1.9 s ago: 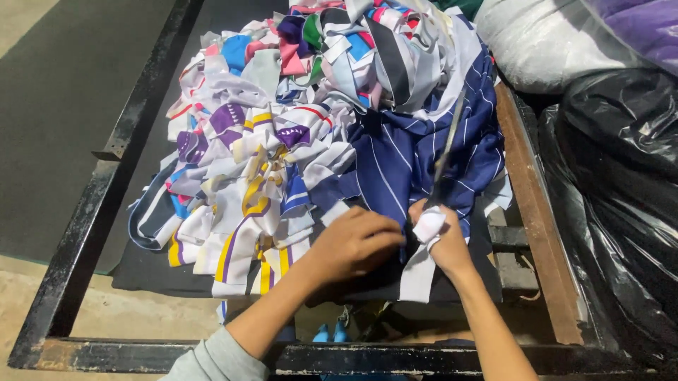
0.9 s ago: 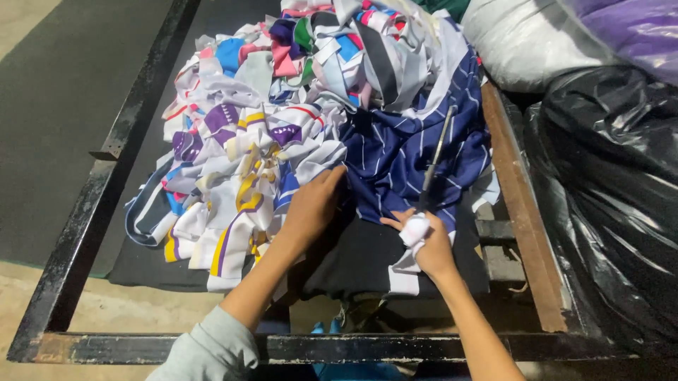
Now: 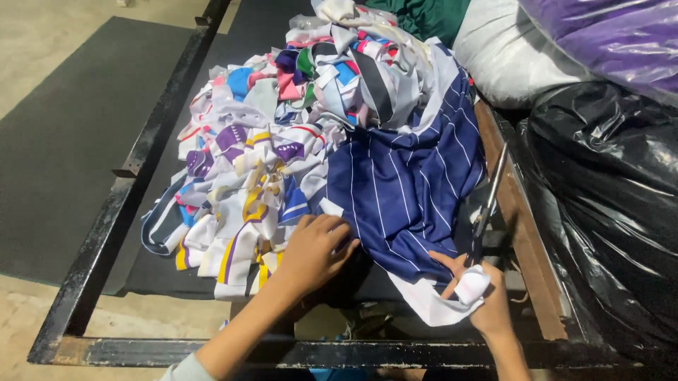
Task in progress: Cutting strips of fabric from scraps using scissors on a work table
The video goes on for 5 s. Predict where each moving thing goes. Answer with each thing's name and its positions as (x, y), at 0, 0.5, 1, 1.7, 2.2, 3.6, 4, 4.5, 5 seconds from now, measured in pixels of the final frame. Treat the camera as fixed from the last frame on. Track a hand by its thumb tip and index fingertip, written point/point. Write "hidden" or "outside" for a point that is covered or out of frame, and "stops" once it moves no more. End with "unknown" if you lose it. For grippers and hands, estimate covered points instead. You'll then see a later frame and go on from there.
large scissors with white cloth-wrapped handle: (483, 220) (470, 225) (463, 237) (472, 233) (472, 292) (389, 301) (389, 297) (387, 292) (389, 287)
navy fabric with white pinstripes: (411, 185) (425, 181) (437, 181) (437, 179) (426, 195) (420, 194) stops
left hand: (357, 241)/(344, 239) (439, 231)/(435, 188) (403, 169)/(384, 158) (406, 161)/(389, 148) (383, 254)/(381, 242) (375, 245)/(374, 241) stops
right hand: (456, 263)/(449, 287) (441, 266)/(435, 277) (438, 272)/(435, 288) (439, 278)/(440, 289) (479, 370)/outside (381, 328)/(393, 367) (382, 323)/(382, 361) (376, 315)/(380, 352) (382, 311)/(388, 351)

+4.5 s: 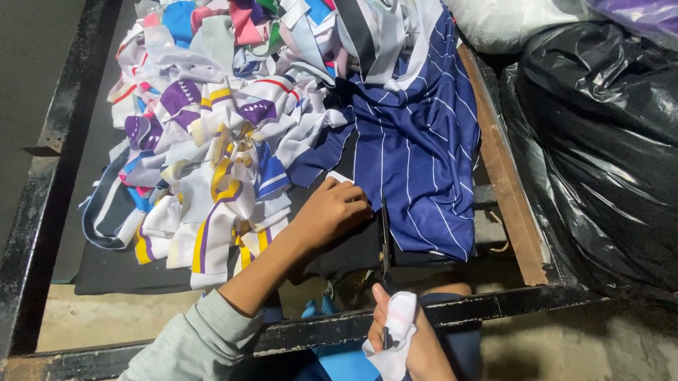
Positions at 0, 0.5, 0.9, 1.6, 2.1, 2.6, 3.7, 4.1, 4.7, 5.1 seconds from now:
large scissors with white cloth-wrapped handle: (385, 262) (387, 257) (385, 251) (388, 243) (386, 235) (387, 230) (386, 222) (385, 218) (385, 206) (385, 199)
left hand: (368, 213)/(367, 211) (369, 215)/(368, 213) (369, 216)/(366, 214) (370, 217)/(365, 216) (370, 220)/(366, 218) (369, 222)/(364, 218) (370, 225)/(364, 220) stops
right hand: (376, 287)/(384, 323) (381, 282)/(391, 321) (377, 274)/(387, 313) (386, 269)/(389, 303) (379, 257)/(388, 287) (377, 253)/(388, 281) (375, 247)/(379, 264) (374, 242)/(388, 265) (372, 222)/(382, 260) (375, 215)/(384, 251)

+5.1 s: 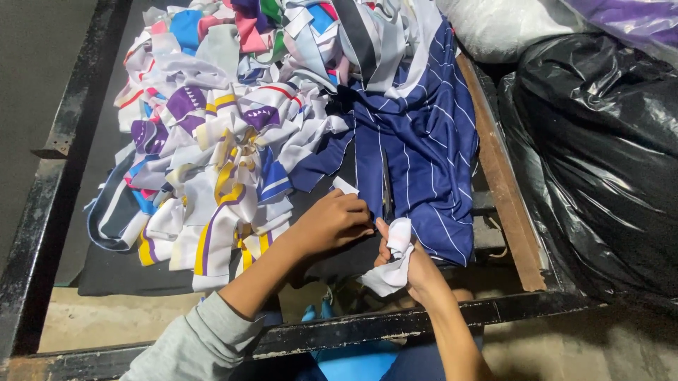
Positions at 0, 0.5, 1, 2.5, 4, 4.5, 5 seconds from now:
large scissors with white cloth-wrapped handle: (387, 203) (387, 192) (385, 184) (428, 221) (423, 251) (402, 283) (402, 274)
navy fabric with white pinstripes: (415, 158) (416, 157) (416, 154) (427, 134) (419, 151) stops
left hand: (369, 231)/(365, 227) (369, 232)/(367, 227) (368, 234)/(369, 227) (363, 176)/(366, 169) (369, 225)/(363, 178) (363, 220)/(365, 216) (363, 220)/(365, 215)
right hand: (377, 218)/(385, 254) (377, 199)/(384, 239) (379, 192)/(385, 228) (405, 277)/(423, 301) (455, 295)/(443, 306) (411, 323)/(427, 352) (416, 312)/(431, 341)

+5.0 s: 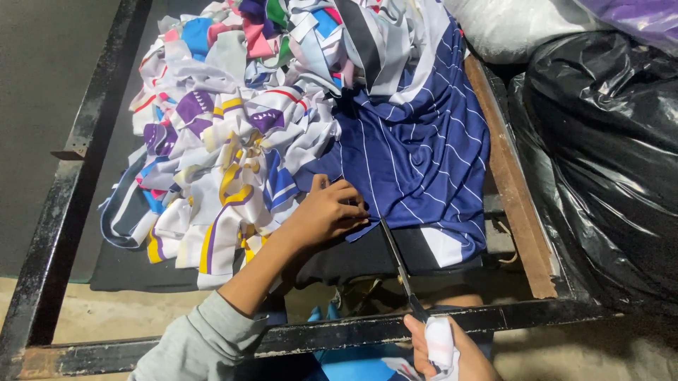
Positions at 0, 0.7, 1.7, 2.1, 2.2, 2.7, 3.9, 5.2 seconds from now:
large scissors with white cloth-wrapped handle: (404, 278) (404, 272) (400, 262) (396, 261) (396, 256) (395, 256) (385, 236) (380, 212)
right hand: (418, 317)/(432, 347) (415, 307)/(429, 339) (407, 294)/(424, 328) (406, 291)/(419, 319) (404, 290)/(417, 322) (400, 287)/(413, 324) (384, 267)/(398, 297) (376, 239)/(393, 269)

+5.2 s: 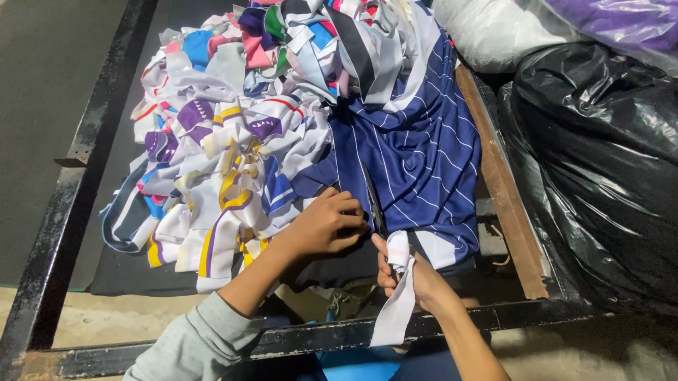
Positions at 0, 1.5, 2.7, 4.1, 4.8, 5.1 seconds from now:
large scissors with white cloth-wrapped handle: (376, 214) (398, 209) hidden (463, 161) (460, 165) (459, 160)
navy fabric with white pinstripes: (410, 159) (412, 157) (432, 116) (424, 139) (425, 137) (426, 129)
left hand: (360, 236)/(362, 229) (354, 224)/(348, 197) (433, 75)/(411, 67) (398, 33)/(387, 31) (320, 131)/(322, 130) (385, 139)/(354, 148)
right hand: (373, 241)/(389, 269) (391, 240)/(400, 266) (430, 148)/(434, 148) (435, 198)/(439, 205) (440, 188)/(438, 205) (440, 187)/(439, 204)

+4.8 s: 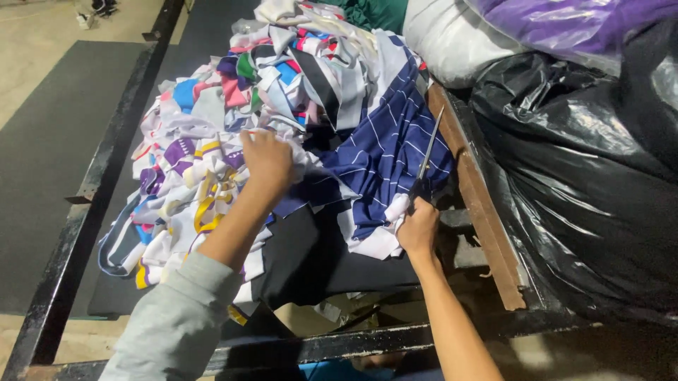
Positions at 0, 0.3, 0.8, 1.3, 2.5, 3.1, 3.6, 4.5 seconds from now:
large scissors with white cloth-wrapped handle: (421, 176) (418, 171) (417, 176) (420, 171) (415, 178) (426, 173) (347, 279) (359, 269)
navy fabric with white pinstripes: (388, 151) (390, 143) (385, 140) (374, 155) (374, 155) (374, 155) (367, 165) (364, 163)
left hand: (283, 153)/(286, 152) (351, 157)/(326, 166) (347, 101)/(330, 86) (324, 150)/(293, 154) (308, 215)/(309, 208) (312, 220)/(304, 209) (312, 223)/(310, 216) (316, 219)/(317, 213)
right hand: (404, 198)/(404, 216) (402, 198)/(404, 214) (399, 201)/(403, 217) (404, 197)/(405, 215) (397, 202)/(398, 219) (399, 207)/(402, 218) (362, 323)/(365, 344) (345, 294)/(358, 324)

